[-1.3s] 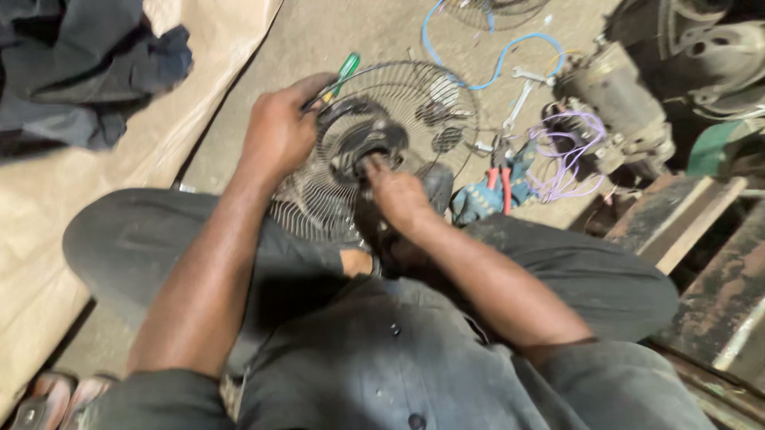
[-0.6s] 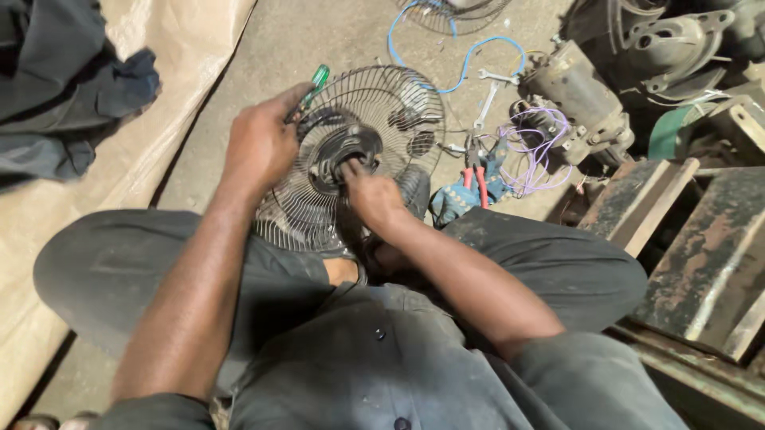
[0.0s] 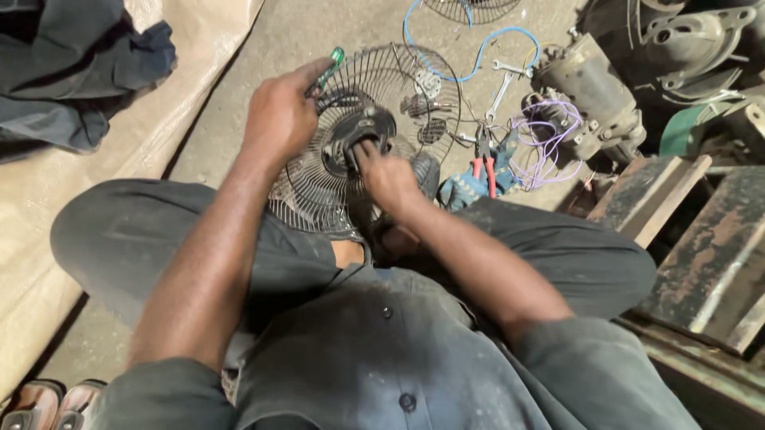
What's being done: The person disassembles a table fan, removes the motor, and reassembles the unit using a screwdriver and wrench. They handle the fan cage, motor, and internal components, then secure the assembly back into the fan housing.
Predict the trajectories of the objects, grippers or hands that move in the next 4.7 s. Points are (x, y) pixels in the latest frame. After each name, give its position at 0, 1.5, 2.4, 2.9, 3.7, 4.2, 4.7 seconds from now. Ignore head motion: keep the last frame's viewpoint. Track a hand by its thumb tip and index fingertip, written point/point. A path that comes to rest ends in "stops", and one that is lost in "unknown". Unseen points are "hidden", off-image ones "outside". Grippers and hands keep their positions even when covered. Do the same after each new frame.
left hand: (300, 100)/(324, 60) (292, 102)/(317, 61) (299, 90)/(313, 55) (291, 97)/(306, 61) (298, 109)/(320, 66) stops
right hand: (365, 166)/(356, 144) (352, 179)/(348, 153) (380, 164)/(359, 141) (351, 168)/(344, 147) (363, 165)/(355, 145) (364, 166)/(360, 158) (370, 171)/(363, 156)

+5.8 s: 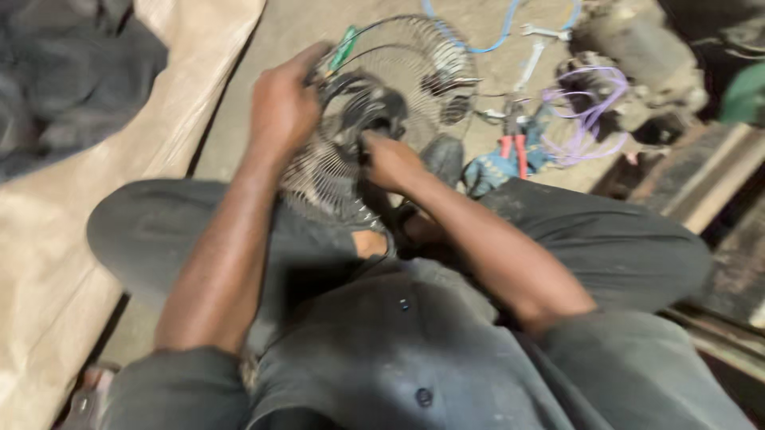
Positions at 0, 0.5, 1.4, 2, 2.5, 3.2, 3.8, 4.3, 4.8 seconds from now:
black wire fan cage with motor housing: (373, 124) (361, 125) (346, 126) (375, 134) (374, 130) (369, 132) (368, 124) (365, 128) (363, 130)
dark grey piece of sandpaper: (367, 145) (477, 107) (669, 178) hidden hidden hidden hidden hidden hidden
blue rag: (497, 168) (497, 168) (680, 211) (403, 143) (397, 149) (384, 136) (353, 183) (374, 125) (368, 143)
left hand: (305, 88)/(321, 47) (290, 73)/(297, 40) (284, 75)/(280, 44) (316, 110)/(320, 67) (314, 105)/(319, 63) (316, 103)/(321, 57) (311, 101)/(318, 56) (302, 104)/(310, 59) (311, 102)/(316, 61)
right hand: (367, 167)/(362, 141) (488, 119)/(498, 79) (644, 199)/(625, 188) (377, 164)/(372, 145) (381, 163)/(371, 143) (398, 167)/(378, 146) (371, 133)/(365, 136) (381, 161)/(366, 134) (380, 129)/(373, 128)

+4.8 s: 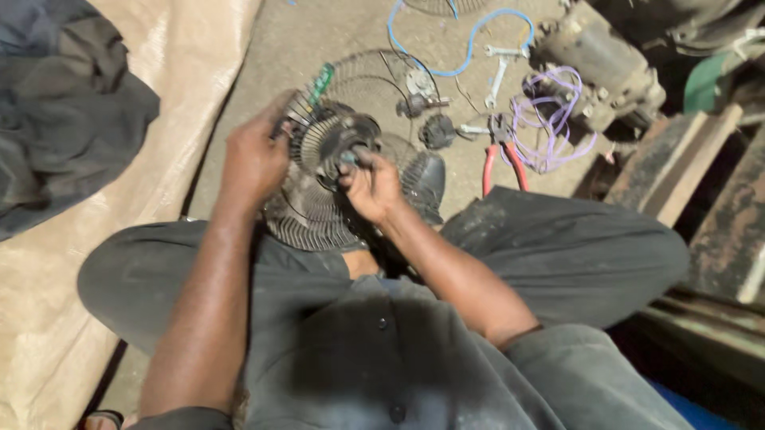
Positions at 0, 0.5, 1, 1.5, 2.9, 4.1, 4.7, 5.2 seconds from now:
black wire fan cage with motor housing: (345, 148) (312, 146) (325, 138) (309, 150) (313, 138) stops
dark grey piece of sandpaper: hidden hidden (456, 150) (454, 124) (444, 136) (450, 123) stops
blue rag: (351, 160) (440, 157) (504, 125) (480, 131) (496, 163) stops
round motor end cap with wire: (438, 131) (438, 131) (438, 131) (438, 131) (435, 116) (468, 141) (439, 148) (448, 117)
left hand: (291, 125)/(292, 88) (240, 116)/(231, 88) (256, 109)/(251, 83) (226, 123)/(216, 112) (423, 111)/(424, 110) (447, 126)/(458, 102) (414, 138)/(412, 109) (431, 96)/(424, 74)
right hand: (363, 146)/(357, 146) (463, 183)/(474, 176) (464, 109)/(464, 106) (458, 125)/(463, 100) (456, 123)/(458, 119) (503, 107)/(488, 99) (475, 143)/(440, 128) (481, 123)/(453, 112)

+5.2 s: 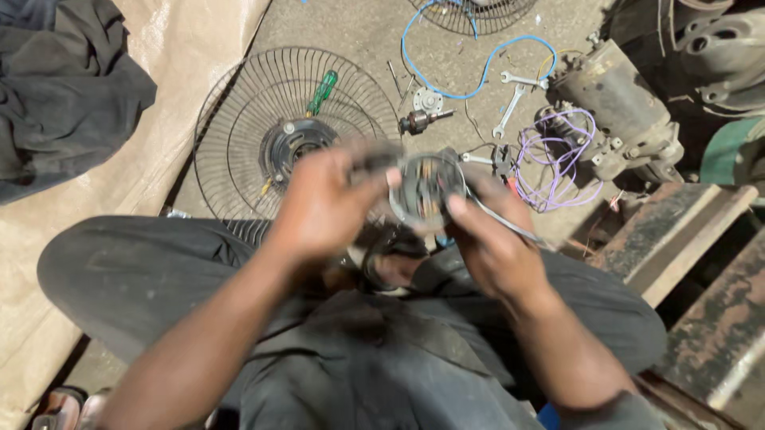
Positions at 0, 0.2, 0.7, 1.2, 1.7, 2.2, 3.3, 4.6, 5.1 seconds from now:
round motor end cap with wire: (427, 191) (426, 174) (406, 182) (402, 183) (397, 184) (395, 184) (395, 184) (393, 185) (388, 183)
left hand: (408, 171)/(407, 143) (393, 179)/(385, 164) (398, 193)/(389, 181) (403, 193)/(392, 182) (401, 190)/(390, 181) (400, 187)/(387, 182) (387, 185)/(383, 173) (385, 184)/(378, 175) (381, 181)/(380, 175)
right hand: (461, 204)/(438, 179) (439, 186)/(434, 157) (411, 203)/(418, 166) (405, 203)/(411, 168) (401, 205)/(420, 153) (397, 203)/(411, 152) (400, 201)/(401, 163) (396, 201)/(396, 166) (395, 201)/(393, 167)

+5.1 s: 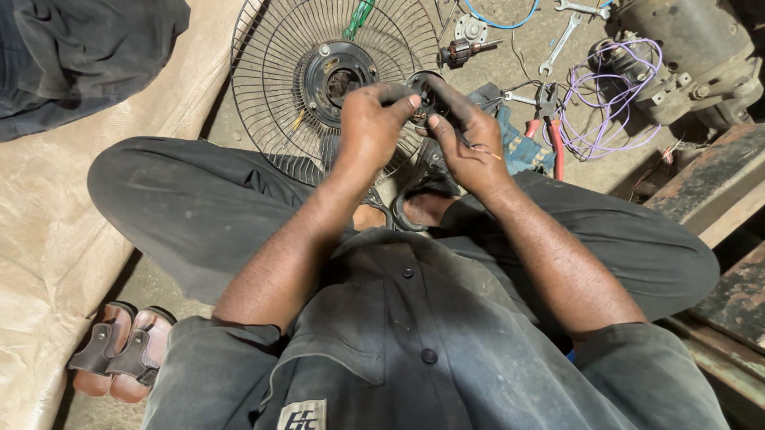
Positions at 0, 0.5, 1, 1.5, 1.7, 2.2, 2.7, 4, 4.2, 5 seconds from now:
round motor end cap with wire: (426, 98) (428, 94) (430, 92) (428, 91) (426, 95) (431, 96) (438, 91) (449, 92) (448, 90) (465, 86)
left hand: (417, 98)/(415, 94) (424, 106)/(417, 95) (425, 111)/(420, 97) (424, 116)/(425, 94) (423, 118)/(423, 96) (426, 127)/(422, 97) (426, 128)/(430, 92) (437, 92)/(430, 52) (440, 89)/(431, 50) (456, 39)/(458, 16)
right hand: (432, 118)/(432, 79) (432, 119)/(434, 77) (431, 116)/(434, 76) (430, 119)/(431, 78) (428, 122)/(427, 80) (439, 112)/(438, 76) (437, 117)/(446, 72) (434, 117)/(447, 69) (434, 117)/(446, 67) (458, 99)/(471, 68)

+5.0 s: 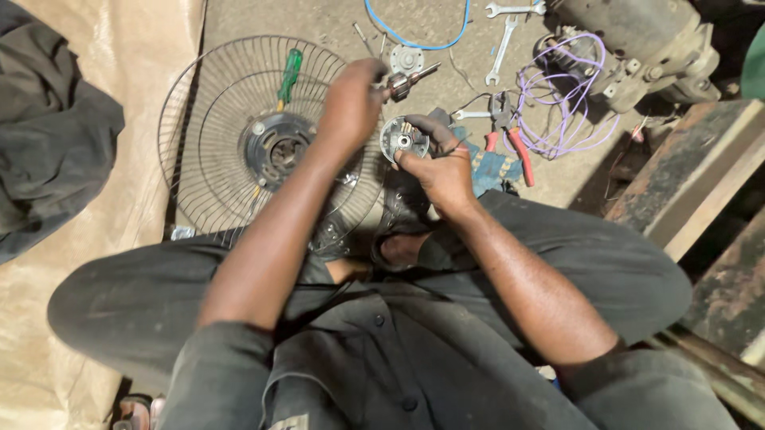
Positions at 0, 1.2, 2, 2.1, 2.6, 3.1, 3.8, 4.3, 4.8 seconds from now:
round motor end cap with wire: (404, 141) (411, 138) (401, 159) (398, 161) (398, 165) (385, 166) (450, 232) (438, 220) (355, 225)
motor armature with shaft: (399, 85) (355, 173) (368, 183) (367, 182) (370, 174) (392, 180) (410, 230) (396, 225) (351, 242)
left hand: (385, 93)/(382, 70) (386, 191)/(375, 144) (389, 205)/(356, 150) (387, 206)/(352, 158) (389, 180)/(365, 160) (360, 182)/(350, 141) (357, 251)/(346, 231) (348, 241)/(339, 217) (372, 252)/(339, 215)
right hand: (400, 156)/(406, 121) (399, 159)/(413, 111) (399, 171)/(399, 134) (394, 173)/(396, 136) (389, 185)/(393, 146) (387, 192)/(386, 145) (391, 237)/(388, 190) (379, 244)/(376, 189) (361, 248)/(344, 214)

